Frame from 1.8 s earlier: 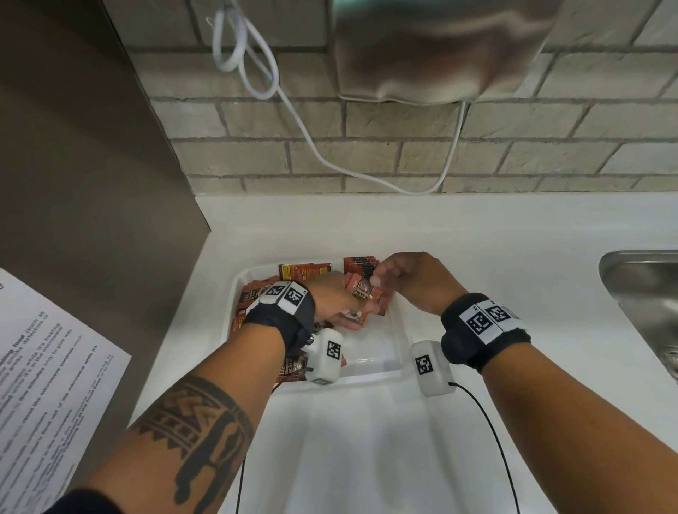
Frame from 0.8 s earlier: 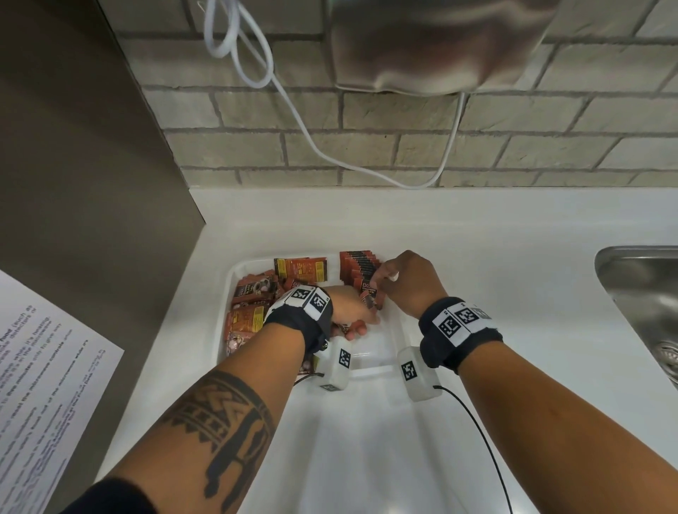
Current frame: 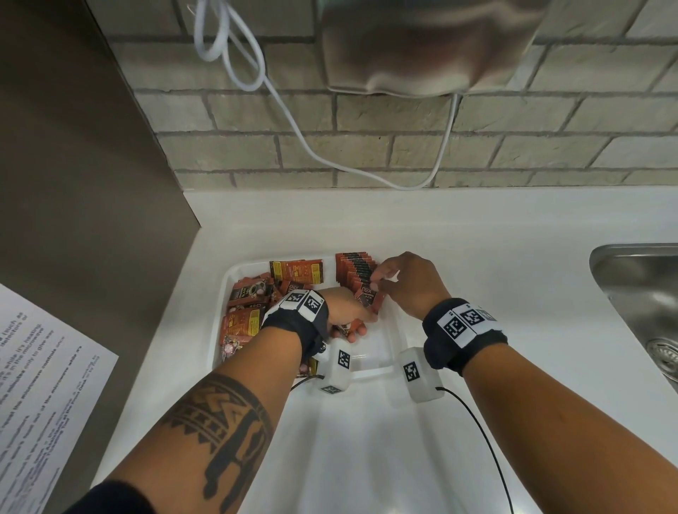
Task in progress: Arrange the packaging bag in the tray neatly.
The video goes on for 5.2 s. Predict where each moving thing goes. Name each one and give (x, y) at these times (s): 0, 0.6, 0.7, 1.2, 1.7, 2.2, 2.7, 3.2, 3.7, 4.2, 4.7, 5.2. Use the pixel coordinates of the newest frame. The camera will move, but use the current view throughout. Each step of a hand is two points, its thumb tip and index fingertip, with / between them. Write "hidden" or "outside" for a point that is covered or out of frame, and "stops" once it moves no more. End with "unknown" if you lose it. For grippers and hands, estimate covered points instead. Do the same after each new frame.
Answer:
orange coffee sachet: hidden (358, 290) (359, 290) (362, 286) (373, 303) (373, 299) (374, 300) (362, 306) hidden hidden hidden hidden
bunch of orange coffee sachets: hidden hidden hidden hidden hidden hidden hidden hidden (282, 357) (282, 349) (292, 341) (303, 292)
left hand: (375, 318)/(366, 324) (371, 321)/(372, 307) (372, 318)/(374, 304) (374, 309)/(367, 295) (374, 330)/(363, 330) (375, 323)/(374, 312) (375, 325)/(374, 319) (326, 285)/(328, 288) (265, 316)/(263, 292) (289, 313)/(296, 291) (282, 304)/(297, 304) (283, 233)/(302, 253)
right hand: (377, 282)/(373, 281) (372, 282)/(370, 282) (372, 279)/(373, 280) (381, 269)/(373, 276) (383, 287)/(377, 297) (383, 290)/(381, 286) (380, 293)/(381, 287) (342, 287)/(350, 287) (294, 342)/(307, 332) (288, 357)/(290, 340) (295, 338)/(298, 333) (311, 284)/(314, 284)

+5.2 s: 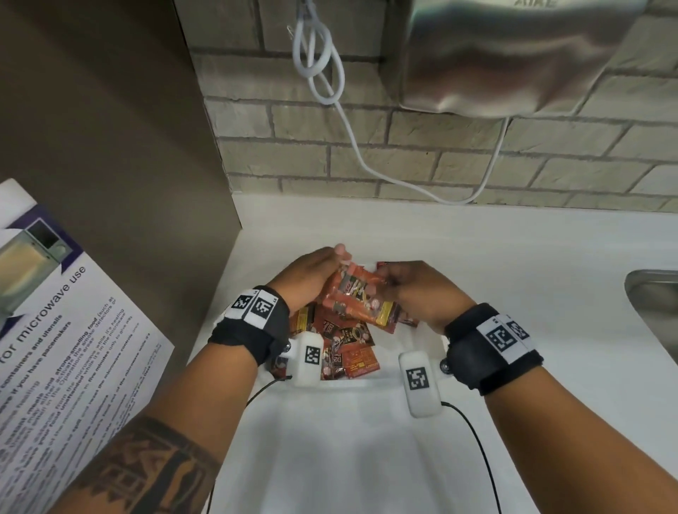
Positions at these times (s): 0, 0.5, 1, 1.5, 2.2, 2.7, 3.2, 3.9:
bunch of orange coffee sachets: (358, 296) (357, 263) (344, 264) (358, 271) (361, 274) (357, 289) (362, 286) (373, 276)
left hand: (345, 238)/(355, 258) (361, 261)/(367, 233) (348, 261)/(354, 235) (351, 244)/(363, 237) (368, 254)/(371, 250) (363, 280)/(380, 256) (378, 307)/(376, 274) (380, 258)/(373, 249)
right hand: (365, 289)/(367, 289) (367, 266)/(373, 266) (387, 278)/(385, 262) (367, 289)/(374, 274) (370, 275)/(372, 254) (378, 279)/(377, 265) (373, 296)/(377, 260) (352, 289)/(355, 270)

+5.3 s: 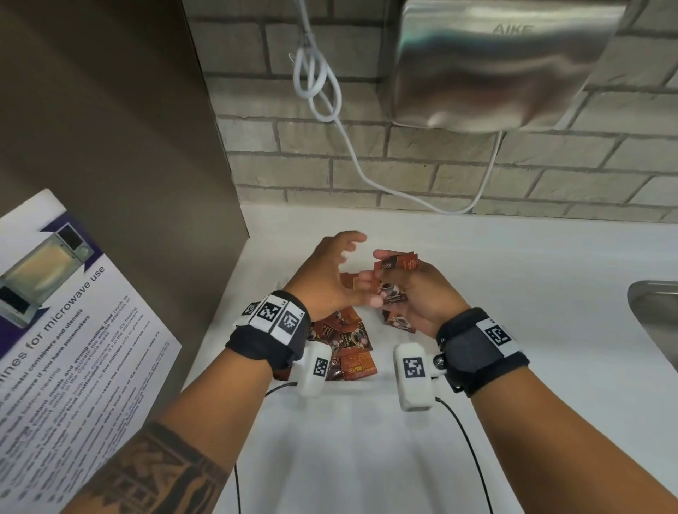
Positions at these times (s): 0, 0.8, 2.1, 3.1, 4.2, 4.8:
bunch of orange coffee sachets: (390, 278) (375, 276) (380, 269) (401, 322) (396, 333) (396, 291)
left hand: (381, 299)/(369, 238) (387, 307)/(395, 233) (396, 287)/(398, 260) (406, 347)/(392, 347) (402, 345)/(396, 347) (410, 319)/(412, 297)
right hand: (377, 273)/(372, 257) (376, 273)/(374, 273) (394, 253)/(394, 250) (415, 311)/(408, 310) (419, 309)/(414, 303) (413, 288)/(415, 283)

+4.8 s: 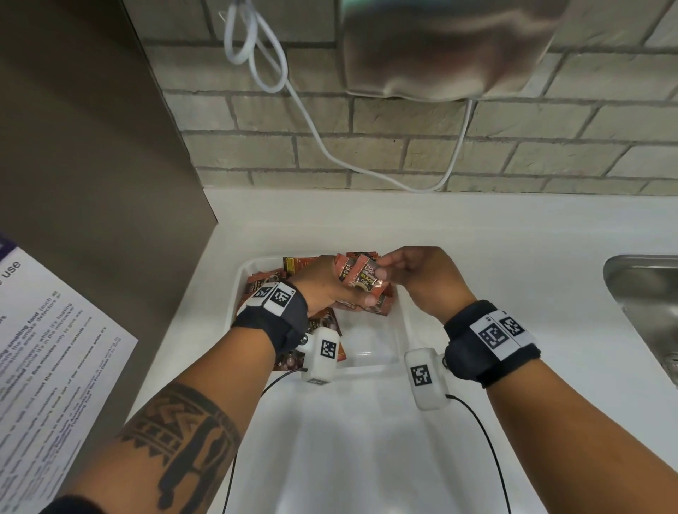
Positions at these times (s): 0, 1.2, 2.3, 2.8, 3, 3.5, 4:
bunch of orange coffee sachets: (360, 276) (359, 325) (357, 278) (336, 293) (358, 313) (357, 329) (356, 328)
orange coffee sachet: hidden hidden (365, 278) (370, 293) (375, 303) (381, 308) (380, 309)
left hand: (374, 304)/(378, 280) (378, 331)/(368, 330) (374, 302)/(369, 292) (353, 312)/(334, 315) (370, 331)/(352, 333) (378, 332)/(362, 336) (377, 332)/(363, 336)
right hand: (377, 271)/(379, 266) (386, 299)/(377, 289) (372, 268)/(375, 267) (389, 278)/(383, 279) (387, 289)/(382, 292) (387, 299)/(378, 299) (384, 295)/(380, 290)

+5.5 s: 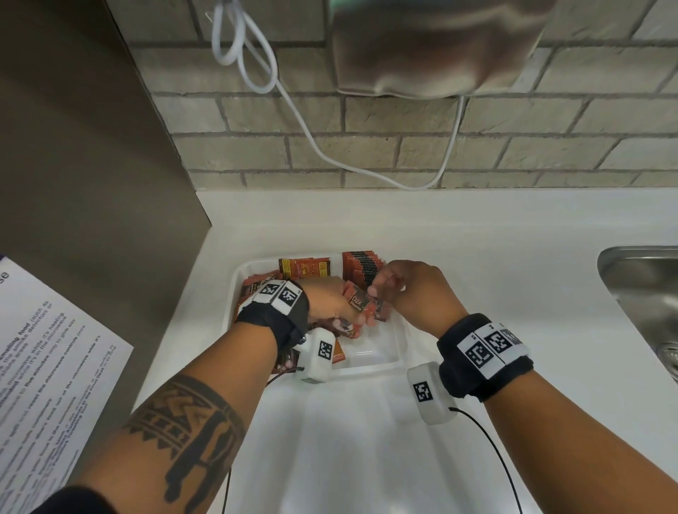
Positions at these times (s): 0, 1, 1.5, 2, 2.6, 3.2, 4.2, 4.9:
orange coffee sachet: (359, 300) (372, 309) (377, 307) (379, 308) hidden hidden hidden hidden
handful of orange coffee sachets: hidden (345, 349) (345, 349) (345, 349) (345, 349) (330, 352) (310, 346) (288, 342)
left hand: (373, 329)/(362, 325) (329, 306)/(328, 313) (367, 328)/(377, 316) (370, 330)/(380, 321) (337, 336)/(325, 318) (335, 342)/(331, 323) (301, 319)/(327, 315) (303, 312)/(322, 309)
right hand: (375, 289)/(376, 290) (386, 291)/(380, 295) (386, 298)/(378, 299) (384, 305)/(378, 295) (365, 318)/(361, 330) (354, 346)/(357, 353) (331, 347)/(335, 339) (313, 340)/(317, 334)

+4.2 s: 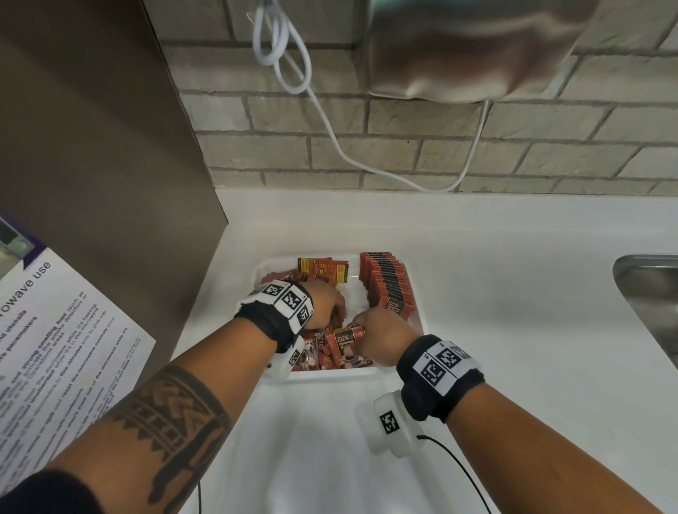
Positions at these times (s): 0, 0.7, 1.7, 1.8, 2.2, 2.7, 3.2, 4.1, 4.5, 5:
handful of orange coffee sachets: (346, 343) (329, 338) (334, 341) (330, 343) (342, 317) (347, 275) (351, 261) (396, 282) (371, 262) (348, 255)
left hand: (321, 318)/(345, 314) (323, 311)/(341, 308) (320, 319)/(337, 311) (321, 315)/(340, 310) (310, 311)/(328, 309) (338, 224)/(369, 257) (352, 253)/(359, 228) (373, 275)/(377, 249) (363, 242)/(369, 243) (345, 227)/(355, 240)
right hand: (350, 346)/(354, 338) (333, 339)/(337, 333) (341, 335)/(343, 333) (336, 338)/(338, 335) (359, 311)/(354, 308) (362, 272)/(365, 264) (359, 259)/(371, 260) (374, 273)/(379, 250) (368, 301)/(357, 285) (353, 263)/(366, 241)

